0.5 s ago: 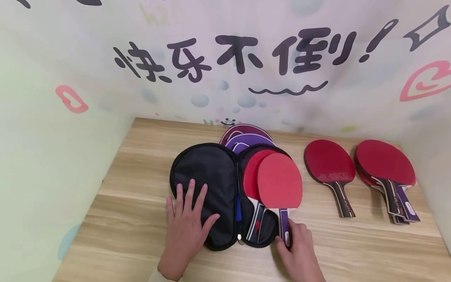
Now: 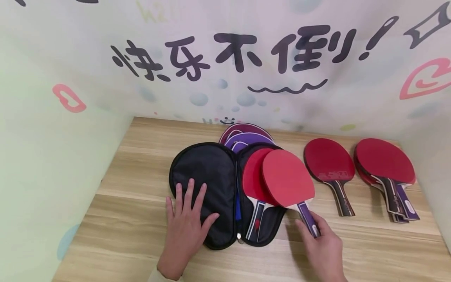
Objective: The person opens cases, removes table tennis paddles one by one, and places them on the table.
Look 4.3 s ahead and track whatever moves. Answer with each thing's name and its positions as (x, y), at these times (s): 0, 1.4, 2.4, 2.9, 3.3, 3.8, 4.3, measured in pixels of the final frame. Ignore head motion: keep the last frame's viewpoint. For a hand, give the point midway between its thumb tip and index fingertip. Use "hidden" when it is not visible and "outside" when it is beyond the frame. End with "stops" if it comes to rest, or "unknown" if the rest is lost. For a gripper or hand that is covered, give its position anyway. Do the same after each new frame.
light red paddle with purple handle: (290, 184) (393, 168) stops
red paddle with black striped handle: (256, 183) (256, 183) (256, 183) (256, 183) (265, 181) (277, 180) (311, 161)
right hand: (302, 216) (404, 193) (387, 188) (271, 219) (253, 231) (287, 219) (325, 195)

